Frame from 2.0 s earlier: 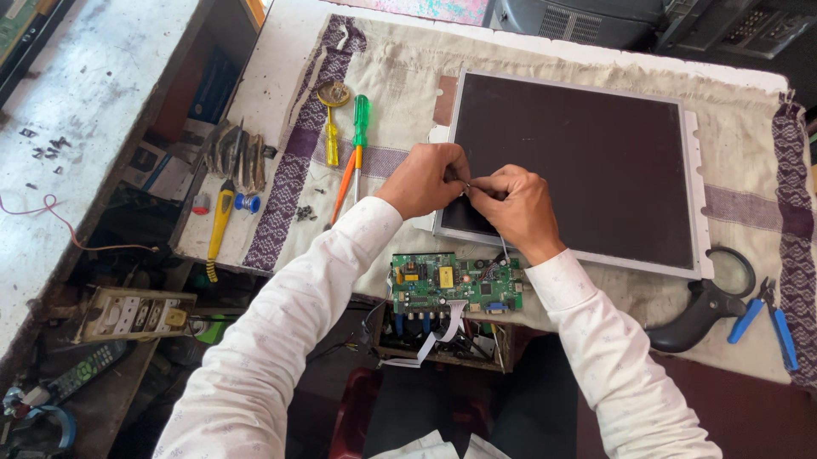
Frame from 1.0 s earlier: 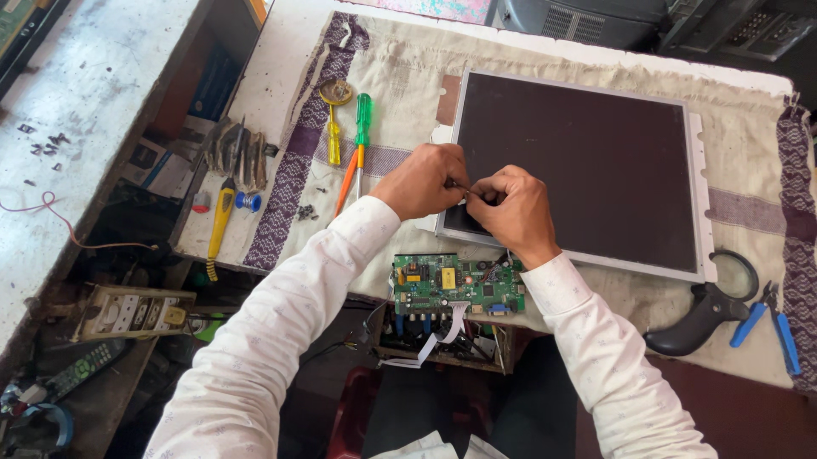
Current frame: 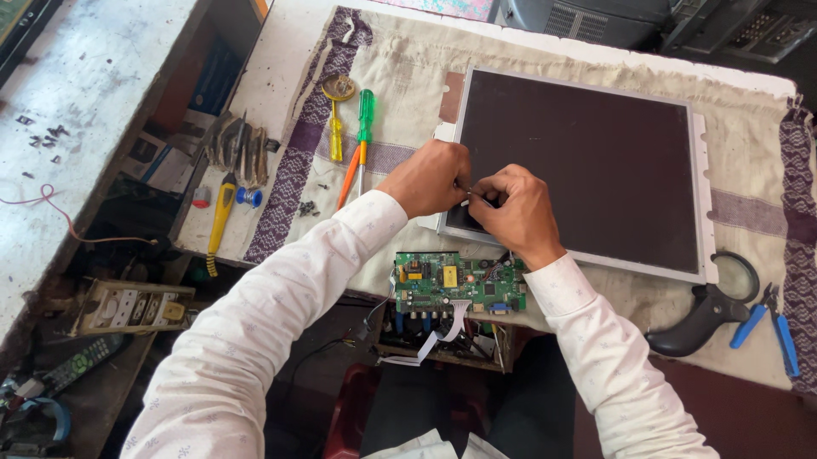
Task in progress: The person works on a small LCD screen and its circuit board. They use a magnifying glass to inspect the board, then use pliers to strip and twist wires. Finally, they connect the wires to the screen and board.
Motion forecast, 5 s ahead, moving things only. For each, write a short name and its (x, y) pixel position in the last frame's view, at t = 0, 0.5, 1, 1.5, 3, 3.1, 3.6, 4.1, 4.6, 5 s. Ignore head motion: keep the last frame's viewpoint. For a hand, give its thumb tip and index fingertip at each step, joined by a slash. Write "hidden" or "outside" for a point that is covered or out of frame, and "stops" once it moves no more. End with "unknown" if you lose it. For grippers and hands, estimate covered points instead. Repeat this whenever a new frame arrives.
thin white wire with connector: (475, 194) (471, 191) (471, 189) (471, 190) (464, 193) (463, 194) (471, 195) (485, 207) (484, 203) (471, 202)

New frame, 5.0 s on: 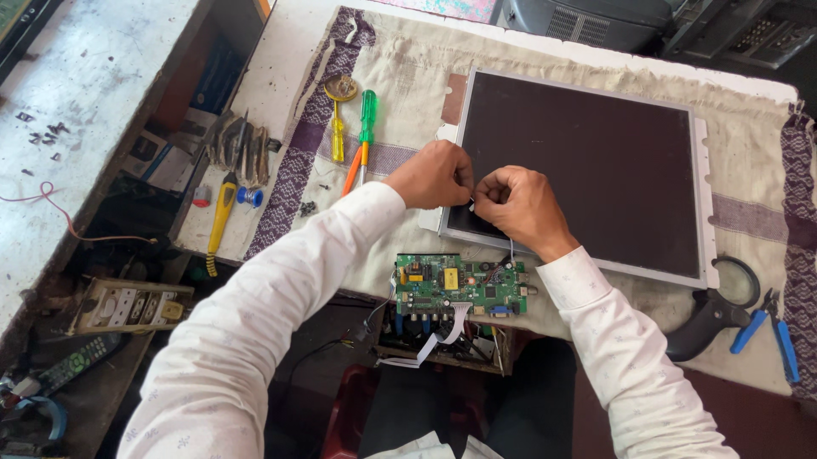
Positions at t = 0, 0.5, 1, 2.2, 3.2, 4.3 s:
thin white wire with connector: (475, 201) (472, 202) (476, 197) (472, 203) (492, 210) (492, 213)
left hand: (463, 193)/(461, 188) (459, 198)/(459, 192) (460, 190)/(467, 186) (460, 200)/(459, 197) (433, 174)/(439, 159) (452, 189)/(461, 187)
right hand: (476, 201)/(481, 195) (474, 202)/(479, 196) (478, 198)/(482, 193) (475, 205)/(482, 200) (507, 184)/(508, 183) (494, 188)/(494, 184)

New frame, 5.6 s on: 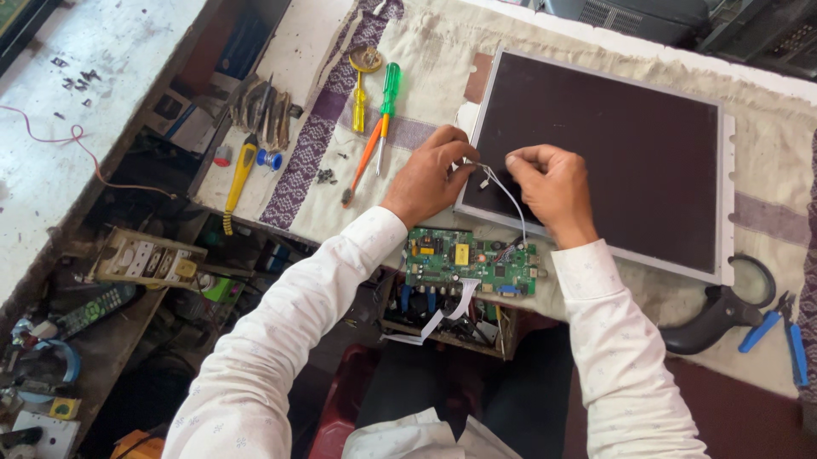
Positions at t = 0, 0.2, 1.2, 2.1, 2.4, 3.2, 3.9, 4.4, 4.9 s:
wooden tool drawer: (449, 320) (449, 320) (449, 320) (446, 287) (443, 280) (455, 276) stops
black power cord with plug: hidden hidden (375, 296) (381, 329) (382, 312) (345, 290) (371, 336) (417, 402) (448, 402)
left hand: (470, 168)/(475, 156) (455, 164)/(462, 145) (384, 314)/(383, 312) (384, 355)/(373, 343) (392, 324)/(382, 304) (351, 305)/(351, 294) (359, 393)/(344, 354) (346, 385)/(353, 373) (323, 341)/(320, 338)
right hand: (513, 156)/(511, 159) (540, 157)/(541, 158) (561, 282)/(565, 273) (464, 300)/(463, 292) (470, 296)/(480, 280) (491, 368)/(504, 365) (332, 388)/(325, 376) (327, 454)/(318, 440) (610, 442)/outside

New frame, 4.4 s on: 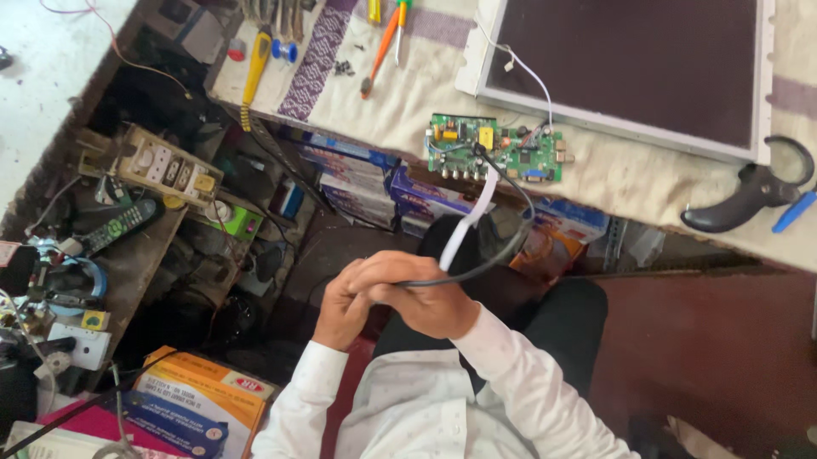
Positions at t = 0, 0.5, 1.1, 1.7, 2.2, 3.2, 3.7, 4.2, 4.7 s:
black power cord with plug: (447, 279) (475, 286) (499, 281) (393, 232) (413, 195) (306, 267) (181, 249) (229, 213) (174, 165)
white ribbon cable: (465, 223) (465, 223) (465, 223) (465, 223) (465, 223) (465, 223) (465, 223) (493, 205) (482, 220)
left hand: (373, 283)/(379, 272) (343, 266)/(339, 263) (304, 272)/(296, 276) (364, 236)/(379, 225) (443, 176)/(427, 177) (328, 265)/(309, 240) (184, 242)/(202, 241) (241, 214)/(242, 210) (182, 162)/(204, 159)
right hand: (371, 291)/(359, 289) (658, 213)/(640, 250) (436, 310)/(430, 323) (548, 148)/(552, 140) (540, 152)/(538, 147) (514, 206)/(518, 201) (462, 267)/(472, 259) (488, 233)/(495, 229) (489, 276)/(489, 283)

